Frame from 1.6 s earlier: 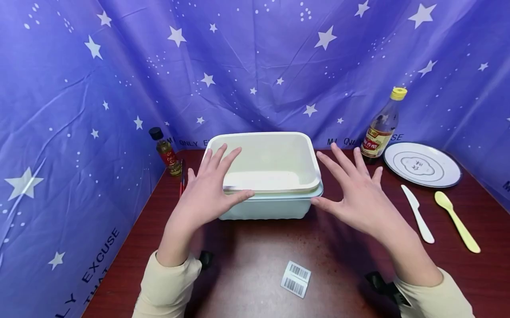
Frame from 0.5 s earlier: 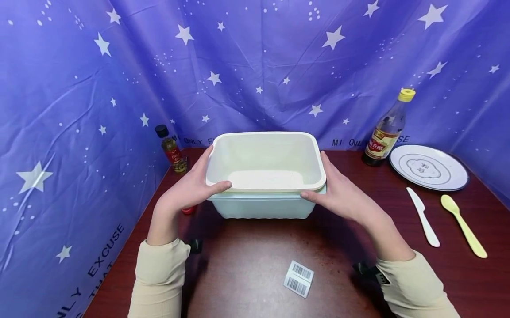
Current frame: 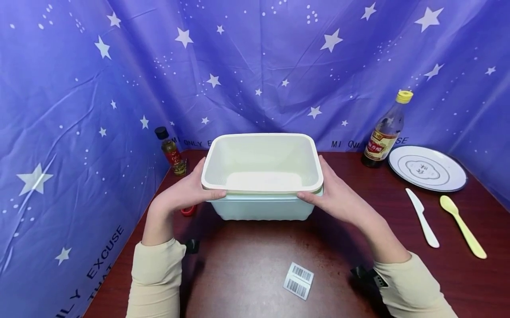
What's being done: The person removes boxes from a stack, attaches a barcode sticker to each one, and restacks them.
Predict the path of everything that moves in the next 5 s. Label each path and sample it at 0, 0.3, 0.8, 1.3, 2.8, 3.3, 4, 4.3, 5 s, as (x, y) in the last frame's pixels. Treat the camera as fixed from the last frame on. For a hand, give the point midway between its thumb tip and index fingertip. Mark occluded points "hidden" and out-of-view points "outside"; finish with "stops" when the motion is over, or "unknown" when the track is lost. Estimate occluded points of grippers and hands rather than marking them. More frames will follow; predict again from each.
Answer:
white plastic box: (262, 164) (262, 164) (264, 161) (267, 155) (273, 135) (283, 134) (303, 135) (313, 134) (338, 135)
left hand: (224, 174) (227, 174) (225, 170) (224, 162) (217, 153) (224, 152) (241, 152) (250, 151) (274, 153)
right hand: (308, 172) (309, 171) (311, 168) (319, 163) (340, 161) (350, 160) (368, 162) (379, 161) (405, 162)

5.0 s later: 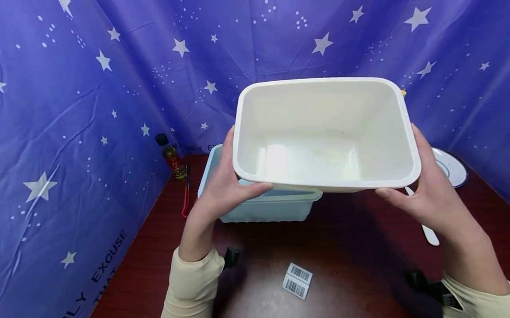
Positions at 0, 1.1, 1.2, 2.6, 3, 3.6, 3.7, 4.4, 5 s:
white plastic box: (325, 135) (366, 135) (368, 135) (423, 137) (434, 142) (411, 150) (408, 150) (381, 148) (376, 151)
stack of light blue plastic boxes: (259, 203) (259, 203) (259, 203) (259, 203) (259, 203) (255, 182) (254, 182) (244, 181) (238, 179)
left hand: (264, 154) (297, 153) (301, 153) (342, 155) (357, 160) (348, 162) (345, 161) (325, 156) (322, 157)
right hand: (394, 159) (436, 158) (440, 157) unknown

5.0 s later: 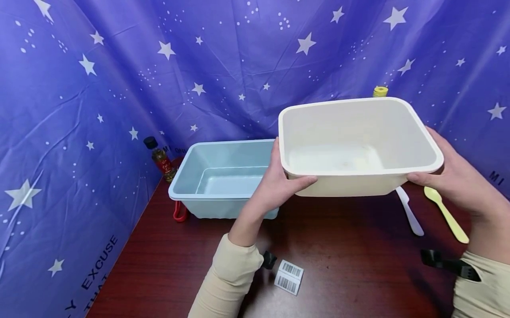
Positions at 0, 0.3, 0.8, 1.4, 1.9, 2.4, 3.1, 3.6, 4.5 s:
white plastic box: (357, 147) (367, 152) (366, 163) (364, 173) (360, 178) (355, 178) stops
left hand: (307, 154) (317, 158) (321, 164) (323, 175) (321, 181) (315, 178) (309, 171) (289, 182) (277, 205)
right hand: (412, 152) (425, 155) (419, 166) (418, 175) (414, 178) (409, 179) (434, 145) (397, 152) (304, 230)

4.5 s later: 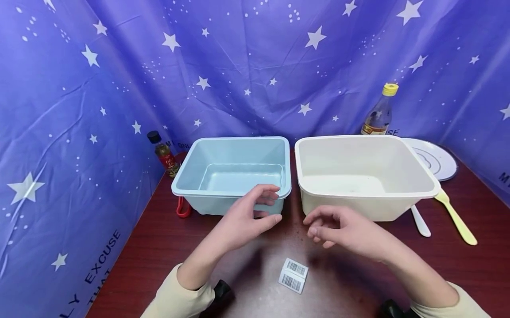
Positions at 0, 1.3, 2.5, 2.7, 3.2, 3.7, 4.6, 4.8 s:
barcode sticker backing sheet: (293, 276) (293, 276) (291, 237) (293, 235) (296, 238) (298, 240) stops
white barcode sticker: (296, 268) (296, 268) (290, 230) (292, 228) (294, 228) (298, 231) (305, 223) (308, 225)
left hand: (285, 203) (287, 260) (289, 234) (293, 230) (300, 226) (302, 226) (298, 227) (297, 229)
right hand: (312, 229) (310, 267) (302, 241) (301, 235) (299, 232) (301, 232) (316, 227) (320, 226)

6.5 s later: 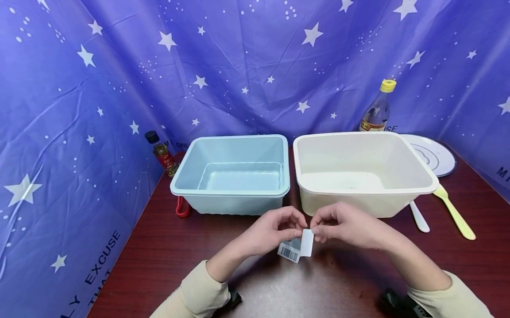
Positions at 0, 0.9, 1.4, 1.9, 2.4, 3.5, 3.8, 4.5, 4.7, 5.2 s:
white barcode sticker: (307, 242) (313, 228) (312, 216) (317, 218) (326, 220) (353, 209) (358, 208) (359, 205) stops
left hand: (308, 232) (305, 227) (304, 219) (310, 221) (319, 222) (350, 222) (356, 221) (357, 219) (356, 219) (351, 219)
right hand: (317, 236) (318, 228) (330, 217) (338, 221) (346, 226) (372, 217) (376, 216) (378, 214) stops

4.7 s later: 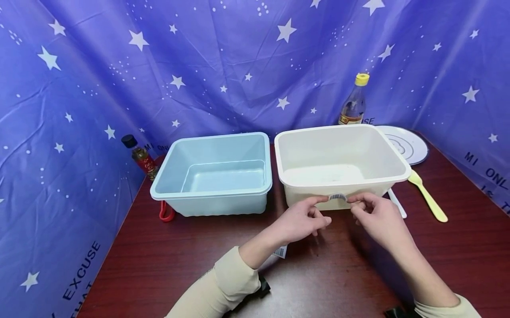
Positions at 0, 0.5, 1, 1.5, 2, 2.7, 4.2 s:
barcode sticker backing sheet: (280, 252) (280, 252) (280, 252) (280, 252) (280, 252) (280, 252) (273, 244)
left hand: (336, 211) (331, 211) (321, 213) (302, 214) (286, 215) (277, 222) (275, 234)
right hand: (358, 205) (359, 207) (341, 211) (315, 215) (300, 214) (295, 217) (295, 219)

